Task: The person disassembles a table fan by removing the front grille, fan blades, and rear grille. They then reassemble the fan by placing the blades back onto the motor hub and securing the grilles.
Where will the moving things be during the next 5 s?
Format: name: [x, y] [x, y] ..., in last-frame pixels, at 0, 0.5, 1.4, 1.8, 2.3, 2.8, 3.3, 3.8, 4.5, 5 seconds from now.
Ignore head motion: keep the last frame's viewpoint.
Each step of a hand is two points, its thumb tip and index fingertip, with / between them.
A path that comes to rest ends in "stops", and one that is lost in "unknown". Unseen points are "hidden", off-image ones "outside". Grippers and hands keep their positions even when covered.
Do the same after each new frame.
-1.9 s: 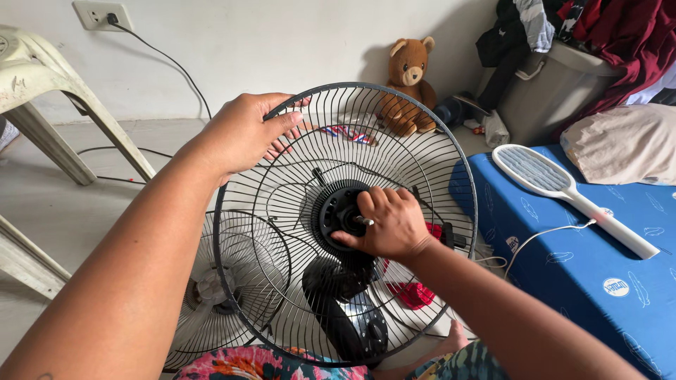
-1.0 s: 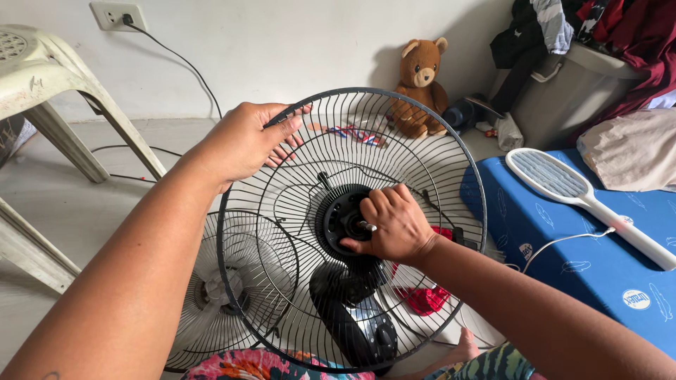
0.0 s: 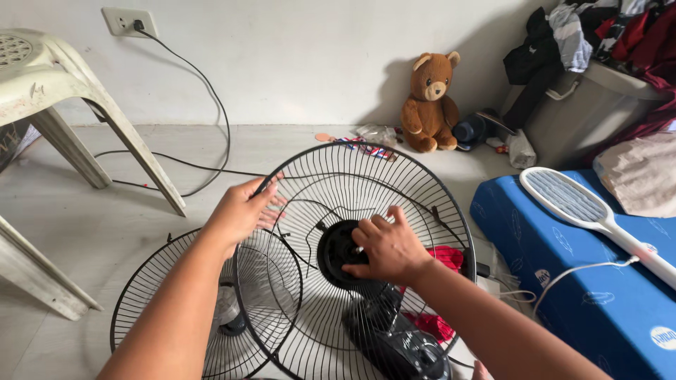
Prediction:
black table fan with rear wire grille: [354, 262] [333, 282] [335, 313] stops
black plastic grille lock nut: [356, 253] [333, 278] [336, 299] stops
left hand: [276, 185]/[284, 179] [241, 233]/[252, 225] [319, 323]/[329, 260] [326, 326]/[328, 286] [328, 330]/[332, 287] [330, 330]/[331, 287] [332, 329]/[331, 290] [336, 331]/[335, 289] [340, 328]/[332, 284] [341, 329]/[330, 285]
right hand: [347, 269]/[365, 241] [329, 298]/[344, 264] [337, 330]/[340, 287] [340, 330]/[336, 286] [343, 331]/[339, 283] [343, 327]/[336, 282] [344, 326]/[337, 285] [345, 333]/[344, 287] [346, 322]/[337, 290] [348, 322]/[339, 289]

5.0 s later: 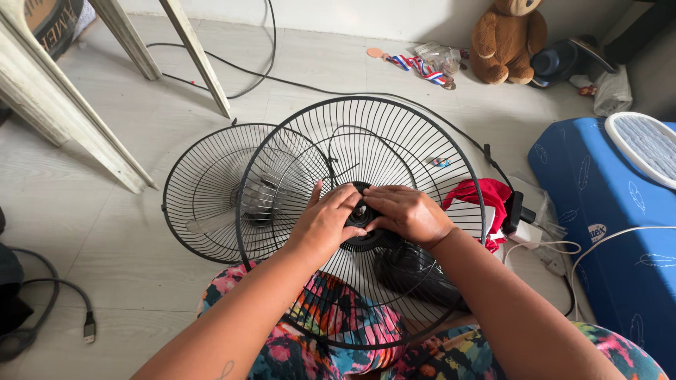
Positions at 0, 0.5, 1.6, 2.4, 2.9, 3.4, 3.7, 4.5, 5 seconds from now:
black plastic grille lock nut: [360, 212] [359, 217] [358, 214] [354, 216] [357, 218] [358, 226] stops
left hand: [362, 236]/[357, 195] [365, 236]/[359, 201] [379, 224]/[355, 194] [341, 234]/[356, 200] [345, 240]/[352, 205] [346, 251]/[349, 214] [348, 252]/[347, 215] [349, 252]/[341, 213] [352, 252]/[341, 214]
right hand: [370, 230]/[365, 198] [441, 155]/[467, 141] [459, 162]/[465, 164] [456, 168]/[467, 168] [447, 170]/[467, 170] [460, 168]/[467, 173] stops

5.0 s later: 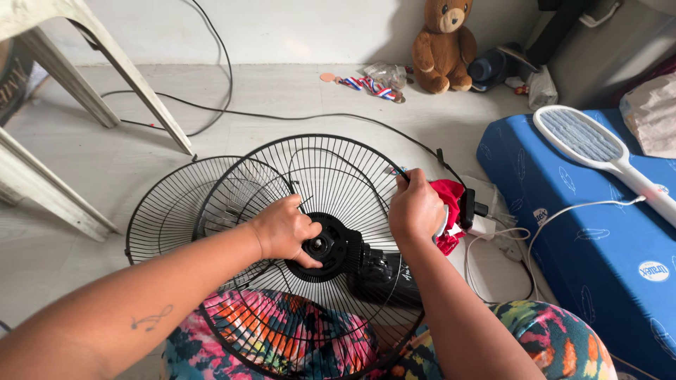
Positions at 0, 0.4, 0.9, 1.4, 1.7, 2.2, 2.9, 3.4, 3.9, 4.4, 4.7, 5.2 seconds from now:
black table fan with rear wire grille: [319, 252] [321, 251] [316, 243] [317, 241] [316, 243] [319, 248] [316, 254] [317, 259] [314, 259] [314, 258] [322, 252] [339, 248]
black plastic grille lock nut: [317, 245] [316, 240] [316, 240] [315, 235] [316, 235] [318, 241] [315, 243] [315, 247] [312, 247] [313, 249] [318, 242] [343, 240]
left hand: [315, 269]/[300, 234] [293, 230]/[275, 198] [216, 183]/[210, 199] [227, 186]/[211, 197] [233, 188]/[212, 195] [238, 190]/[211, 197] [319, 268]/[314, 226] [322, 271]/[310, 234] [323, 271]/[309, 235] [319, 274]/[309, 236] [216, 231]/[159, 196] [232, 217]/[243, 208]
right hand: [400, 177]/[408, 181] [394, 181]/[406, 179] [326, 236]/[354, 214] [301, 250]/[310, 223] [304, 251]/[309, 223] [308, 265]/[315, 228] [330, 248]/[316, 223] [328, 241]/[331, 223] [328, 242]/[332, 224] [328, 245]/[331, 224] [334, 239]/[335, 218] [325, 243]/[359, 218]

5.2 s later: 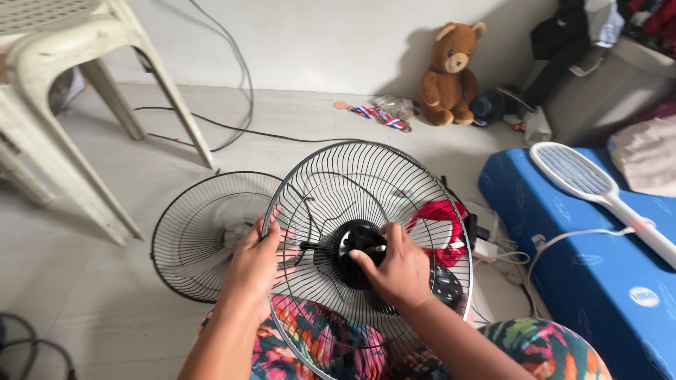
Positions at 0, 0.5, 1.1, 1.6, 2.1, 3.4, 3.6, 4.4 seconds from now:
black table fan with rear wire grille: [367, 258] [380, 259] [356, 274] [348, 283] [356, 283] stops
black plastic grille lock nut: [370, 251] [382, 252] [361, 275] [351, 284] [364, 287] stops
left hand: [274, 223]/[280, 216] [304, 229]/[302, 215] [268, 272]/[258, 252] [250, 297]/[241, 274] [265, 328]/[246, 309] [269, 330]/[246, 298] [272, 331]/[245, 299] [355, 319]/[346, 273]
right hand: [353, 253]/[384, 232] [361, 258]/[381, 243] [361, 302]/[371, 251] [342, 300]/[374, 277] [339, 296]/[378, 289] [337, 295]/[372, 286] [337, 292]/[366, 270] [353, 314]/[366, 266]

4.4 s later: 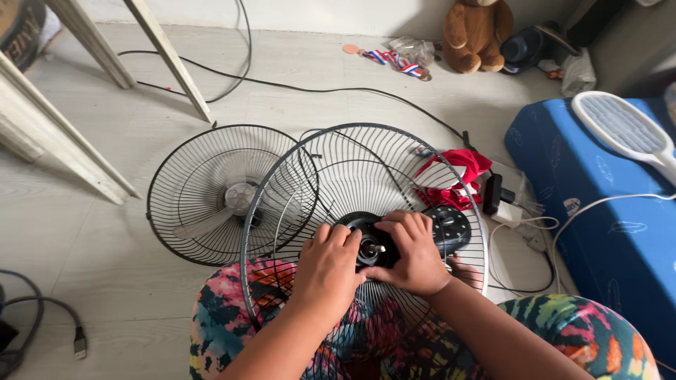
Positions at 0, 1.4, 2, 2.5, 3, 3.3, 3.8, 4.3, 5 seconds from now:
black table fan with rear wire grille: [364, 243] [375, 253] [372, 246] stops
left hand: [363, 280]/[355, 232] [379, 276]/[361, 238] [361, 275]/[381, 240] [365, 264]/[375, 236] [367, 265]/[371, 238] [374, 266]/[372, 239] [386, 250]/[366, 233] [377, 265]/[360, 223] [359, 269]/[379, 244]
right hand: [362, 276]/[377, 225] [392, 254]/[392, 222] [456, 178]/[466, 185] [451, 183]/[468, 187] [464, 184]/[468, 187] [466, 185]/[472, 188] [468, 186]/[473, 189] [470, 185]/[474, 191] [459, 187]/[471, 190]

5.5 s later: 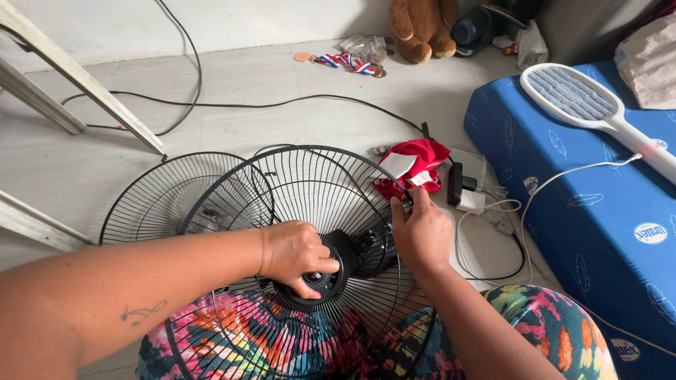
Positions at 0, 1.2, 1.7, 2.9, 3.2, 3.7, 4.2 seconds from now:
black plastic grille lock nut: [315, 272] [314, 262] [316, 272] [318, 271] [318, 271] [321, 265] [318, 256]
left hand: [315, 298]/[320, 265] [337, 260]/[307, 259] [297, 306]/[336, 262] [316, 297]/[321, 266] [325, 293]/[319, 266] [337, 279]/[315, 259] [338, 254]/[309, 258]
right hand: [394, 200]/[409, 198] [396, 204]/[416, 201] [393, 205]/[412, 200] [393, 202]/[412, 199] [406, 197]/[414, 197] stops

